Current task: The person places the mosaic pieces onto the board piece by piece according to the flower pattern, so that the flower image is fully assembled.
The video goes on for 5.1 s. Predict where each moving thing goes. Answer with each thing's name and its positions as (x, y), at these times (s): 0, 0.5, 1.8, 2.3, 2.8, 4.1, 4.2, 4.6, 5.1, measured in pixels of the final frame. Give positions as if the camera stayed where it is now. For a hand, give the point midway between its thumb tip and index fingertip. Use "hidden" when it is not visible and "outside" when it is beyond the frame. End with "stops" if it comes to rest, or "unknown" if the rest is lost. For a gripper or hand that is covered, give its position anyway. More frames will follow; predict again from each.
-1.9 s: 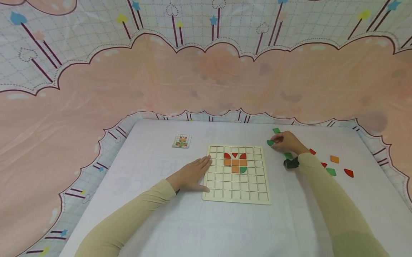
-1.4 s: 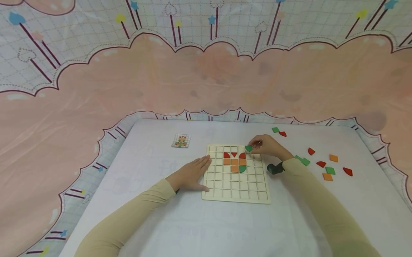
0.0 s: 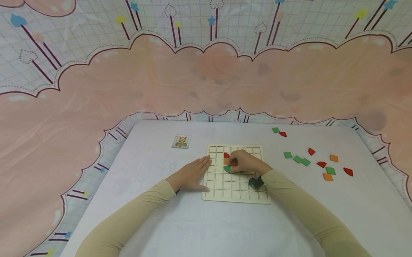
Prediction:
right hand: (225, 170) (222, 169) (233, 163) (257, 157) (275, 153) (298, 159) (299, 159) (301, 162) (301, 163)

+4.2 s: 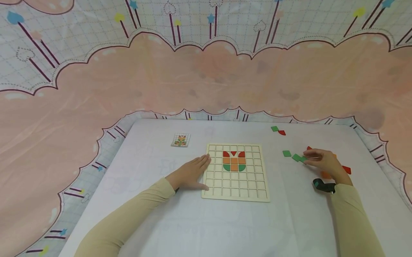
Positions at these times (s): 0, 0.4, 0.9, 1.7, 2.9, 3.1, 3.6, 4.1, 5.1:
green square tile: (303, 160) (305, 160) (304, 159) (287, 155) (237, 174) (236, 174) stops
right hand: (298, 158) (300, 160) (300, 162) (283, 157) (233, 175) (232, 176) (230, 176) (232, 176) (277, 154)

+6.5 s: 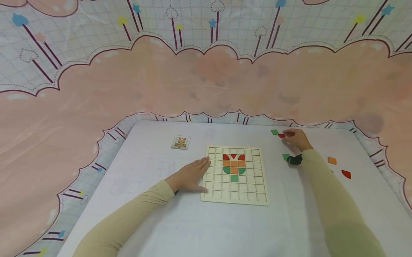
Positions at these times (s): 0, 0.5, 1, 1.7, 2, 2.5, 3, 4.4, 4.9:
red quarter-circle tile: (281, 136) (277, 140) (276, 141) (275, 143) (270, 146) (253, 164) (245, 176) (243, 178) (243, 179)
right hand: (278, 136) (274, 142) (271, 142) (272, 144) (267, 148) (249, 165) (242, 177) stops

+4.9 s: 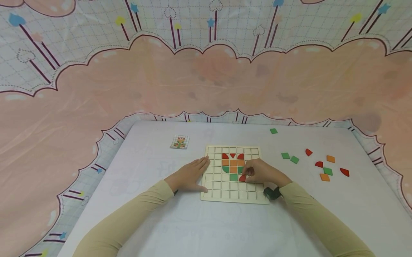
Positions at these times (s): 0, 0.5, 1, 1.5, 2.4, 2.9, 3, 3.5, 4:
right hand: (240, 179) (249, 172) (287, 154) (301, 149) (301, 156) stops

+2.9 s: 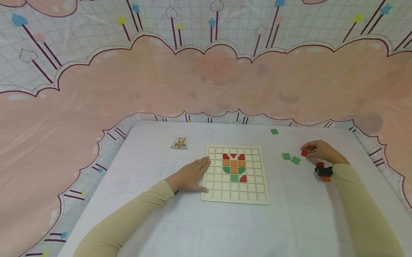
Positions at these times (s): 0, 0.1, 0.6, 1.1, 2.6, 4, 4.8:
red quarter-circle tile: (304, 153) (304, 153) (305, 154) (306, 153) (299, 153) (240, 169) (226, 177)
right hand: (299, 154) (298, 154) (300, 155) (300, 156) (294, 155) (236, 171) (223, 178)

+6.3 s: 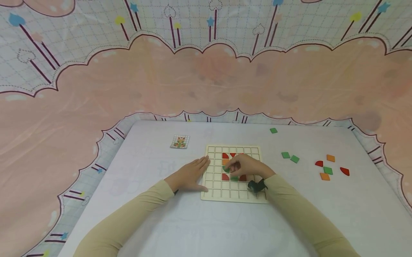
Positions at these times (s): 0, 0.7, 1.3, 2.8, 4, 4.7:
green square tile: (295, 159) (295, 159) (295, 159) (276, 162) (251, 176) (251, 177)
right hand: (224, 173) (266, 159) (290, 155) (273, 163) (248, 178) (258, 167)

